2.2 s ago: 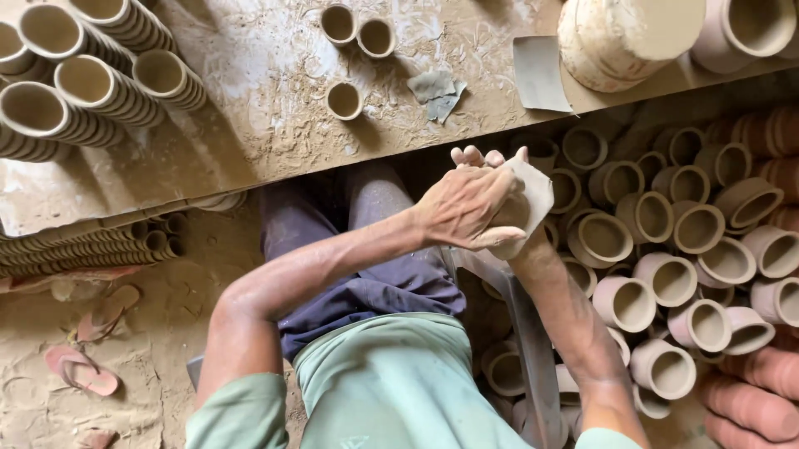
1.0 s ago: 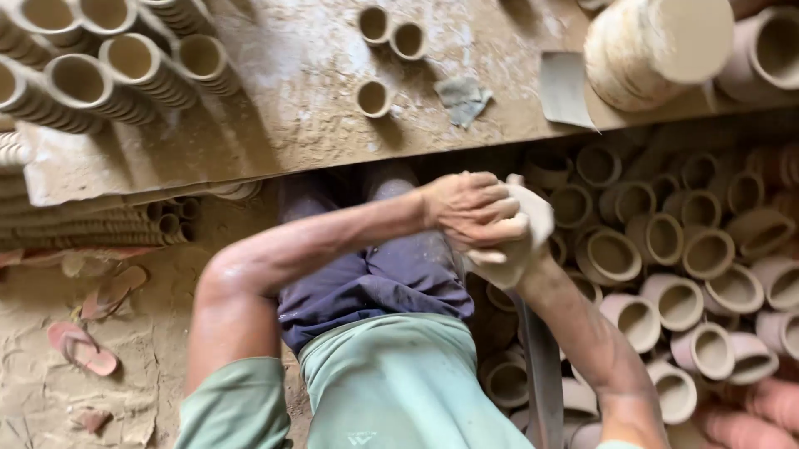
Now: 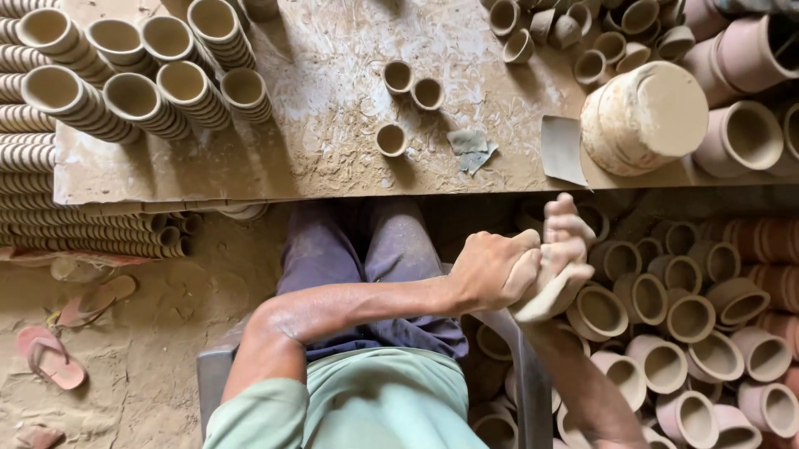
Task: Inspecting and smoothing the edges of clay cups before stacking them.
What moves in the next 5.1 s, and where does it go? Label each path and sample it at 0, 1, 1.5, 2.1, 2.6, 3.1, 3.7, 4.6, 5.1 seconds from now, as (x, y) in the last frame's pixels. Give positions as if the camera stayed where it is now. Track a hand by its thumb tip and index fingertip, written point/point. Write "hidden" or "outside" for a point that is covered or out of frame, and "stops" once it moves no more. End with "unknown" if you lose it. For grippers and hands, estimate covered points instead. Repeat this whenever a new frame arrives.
small ribbed clay cup: hidden hidden hidden hidden (523, 279) (528, 275) (534, 269) (539, 278) (541, 283)
dusty grey sandpaper piece: (544, 292) (555, 280) (559, 277) (521, 281) (548, 279) (536, 295) (558, 262) (555, 306) (557, 301)
left hand: (535, 259)/(529, 257) (535, 263)/(534, 249) (531, 272)/(519, 261) (531, 265)/(524, 256) (531, 288)/(529, 262) (539, 276)/(540, 268) (533, 283)/(546, 247) (541, 281)/(539, 274) (539, 290)/(545, 279)
right hand: (573, 264)/(545, 249) (593, 245)/(552, 246) (553, 235)/(540, 229) (532, 275)/(524, 269) (502, 292)/(506, 288) (537, 272)/(550, 263) (572, 232)/(534, 228) (618, 248)/(571, 241) (625, 283)/(583, 270)

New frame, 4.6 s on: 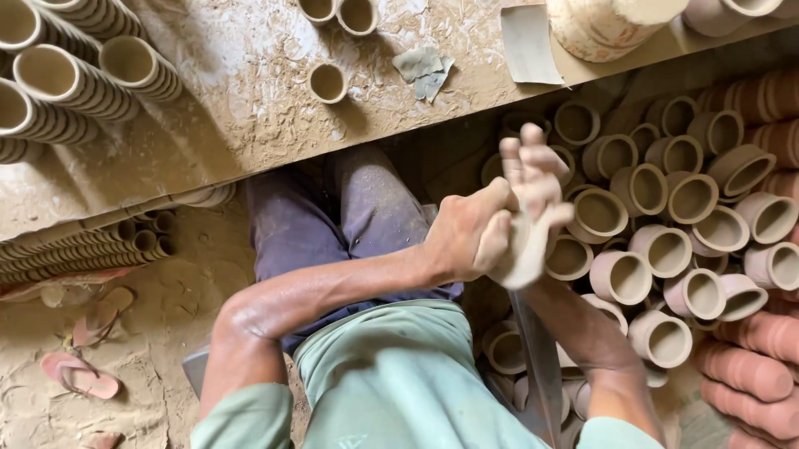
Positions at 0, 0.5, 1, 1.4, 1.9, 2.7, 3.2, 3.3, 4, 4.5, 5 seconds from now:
small ribbed clay cup: (510, 213) (514, 217) hidden hidden hidden (521, 201) hidden hidden hidden (454, 196) (463, 189)
dusty grey sandpaper piece: (526, 246) (535, 233) (510, 239) (530, 198) (563, 275) (533, 222) (548, 192) (541, 195) (532, 213) stops
left hand: (511, 218)/(510, 209) (512, 226)/(519, 212) (503, 195)/(502, 184) (502, 222)/(518, 209) (556, 248)/(554, 240) (517, 194)/(523, 190) (511, 202)/(512, 186) (498, 180)/(493, 168) (450, 150)/(468, 171) (448, 163)/(467, 194) (437, 157)/(486, 186)
right hand: (589, 167)/(536, 167) (607, 199)/(561, 193) (592, 182)/(550, 181) (581, 153)/(541, 148) (538, 225)/(533, 203) (578, 153)/(549, 157) (571, 134)/(549, 153) (563, 143)/(545, 157) (554, 160)/(533, 177) (555, 158)/(530, 177) (555, 158)/(528, 172)

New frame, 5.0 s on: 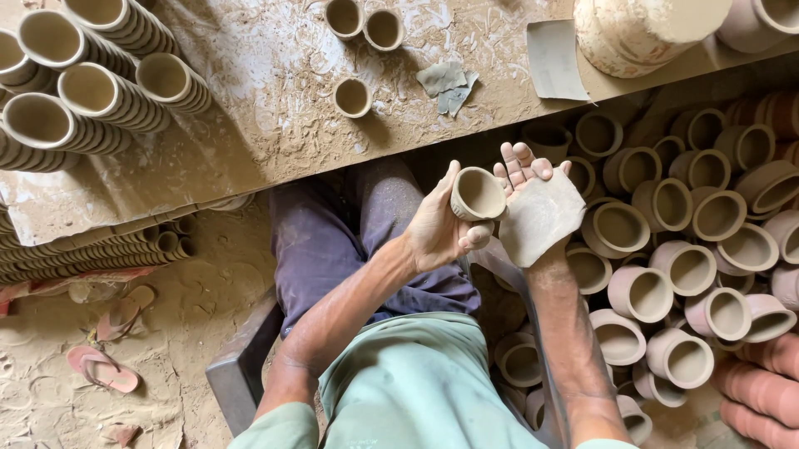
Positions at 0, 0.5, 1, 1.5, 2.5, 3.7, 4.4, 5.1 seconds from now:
small ribbed clay cup: (477, 195) (472, 196) (471, 204) (481, 218) (462, 192) (450, 185) (457, 187) (460, 191)
dusty grey sandpaper piece: (541, 217) (532, 219) (531, 220) (539, 216) (505, 188) (484, 193) (468, 184) (476, 177)
left hand: (452, 161)/(500, 192) (451, 167)/(497, 181) (455, 186)/(482, 192) (481, 209)/(493, 198) (480, 216)/(466, 168) (465, 206)/(450, 160) (458, 207)/(459, 175) (458, 203)/(457, 171)
right hand: (572, 165)/(543, 179) (561, 168)/(534, 184) (562, 167)/(535, 183) (579, 169)/(546, 183) (496, 178)/(466, 162) (512, 178)/(459, 154) (476, 203)/(464, 146) (497, 184)/(472, 149)

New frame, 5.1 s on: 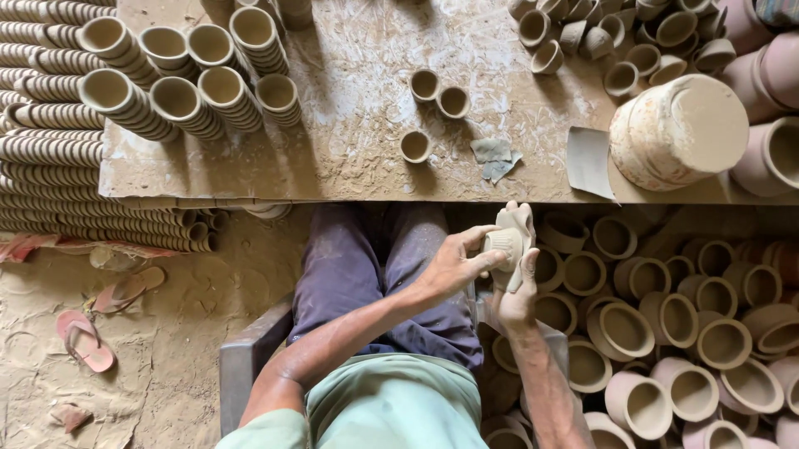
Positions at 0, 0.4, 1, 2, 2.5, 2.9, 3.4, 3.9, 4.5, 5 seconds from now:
small ribbed clay cup: (503, 248) (512, 259) (552, 257) (567, 268) (571, 284) (569, 280) (579, 292) (578, 289) (576, 292) (570, 281)
dusty grey sandpaper piece: (519, 239) (531, 249) (585, 251) (597, 265) (605, 285) (595, 270) (612, 295) (615, 283) (608, 301) (591, 264)
left hand: (502, 258)/(502, 231) (509, 273)/(508, 236) (529, 287)/(548, 240) (541, 294)/(579, 262) (564, 309)/(567, 265) (532, 287)/(583, 284) (569, 290)/(570, 306) (539, 298)/(583, 267) (573, 301)/(579, 290) (538, 285)/(592, 297)
right hand: (539, 249)/(518, 215) (540, 265)/(534, 219) (585, 268)/(590, 221) (605, 282)/(602, 234) (598, 306)/(607, 250) (604, 287)/(595, 241) (606, 322)/(608, 257) (623, 310)/(614, 254) (598, 322)/(619, 259) (601, 268)/(577, 231)

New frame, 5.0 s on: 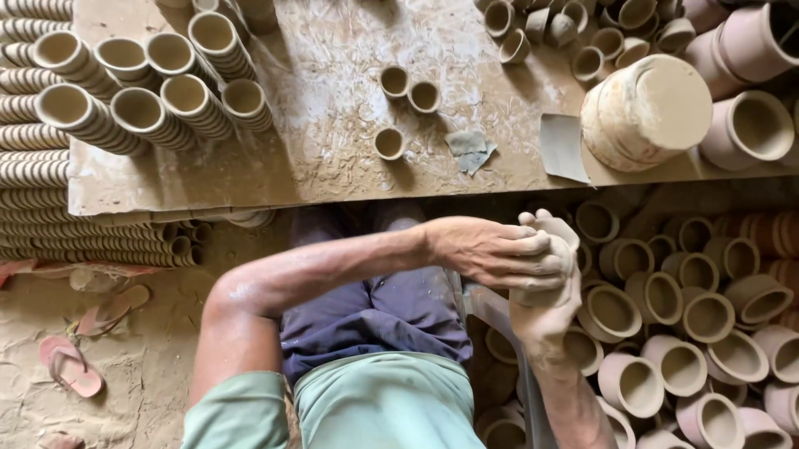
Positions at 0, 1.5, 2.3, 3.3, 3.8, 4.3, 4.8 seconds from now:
dusty grey sandpaper piece: (561, 247) (580, 249) (580, 254) (577, 260) (583, 260) (582, 267) (573, 251)
left hand: (513, 273)/(563, 279) (517, 275)/(553, 249) (512, 273)/(557, 251) (522, 287)/(547, 238) (542, 286)/(547, 244) (537, 297)/(541, 245) (538, 283)/(545, 236)
right hand: (570, 250)/(546, 215) (591, 263)/(579, 218) (588, 279)/(574, 219) (584, 289)/(583, 227) (579, 278)/(579, 224) (583, 295)/(590, 230) (577, 270)/(578, 220)

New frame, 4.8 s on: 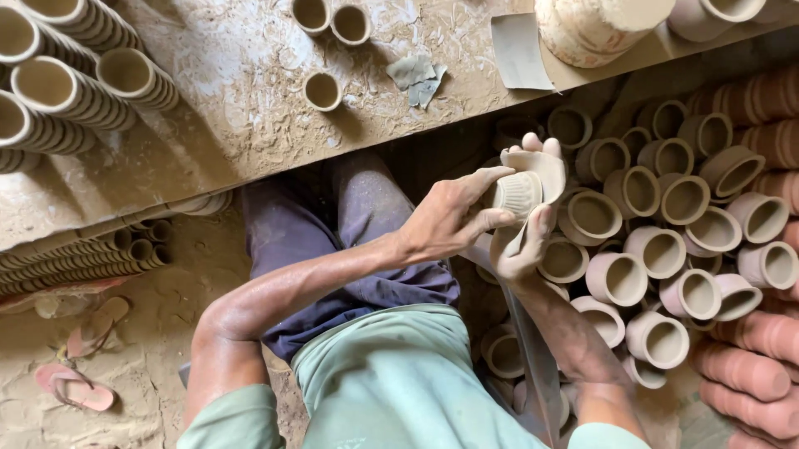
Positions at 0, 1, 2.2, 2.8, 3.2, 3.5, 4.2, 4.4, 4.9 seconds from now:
small ribbed clay cup: (517, 196) (496, 160) (489, 149) (471, 163) (481, 151) (486, 186) (453, 180) (460, 181) (455, 159)
dusty grey sandpaper piece: (544, 182) (525, 179) (502, 183) (519, 189) (502, 169) (509, 146) (521, 187) (504, 190) (453, 185)
left hand: (512, 223)/(513, 169) (490, 172)/(498, 129) (484, 158)/(487, 121) (464, 153)/(483, 137) (485, 171)/(485, 127) (475, 190)/(488, 161) (430, 141)/(471, 176) (433, 143)/(470, 165) (447, 142)/(472, 165)
right hand: (550, 203)/(547, 144) (583, 177)/(525, 126) (484, 209)/(508, 148) (502, 217)/(528, 159) (497, 203)/(507, 137) (542, 192)/(534, 137) (510, 205)/(529, 155) (490, 210)/(511, 162) (456, 228)/(475, 150)

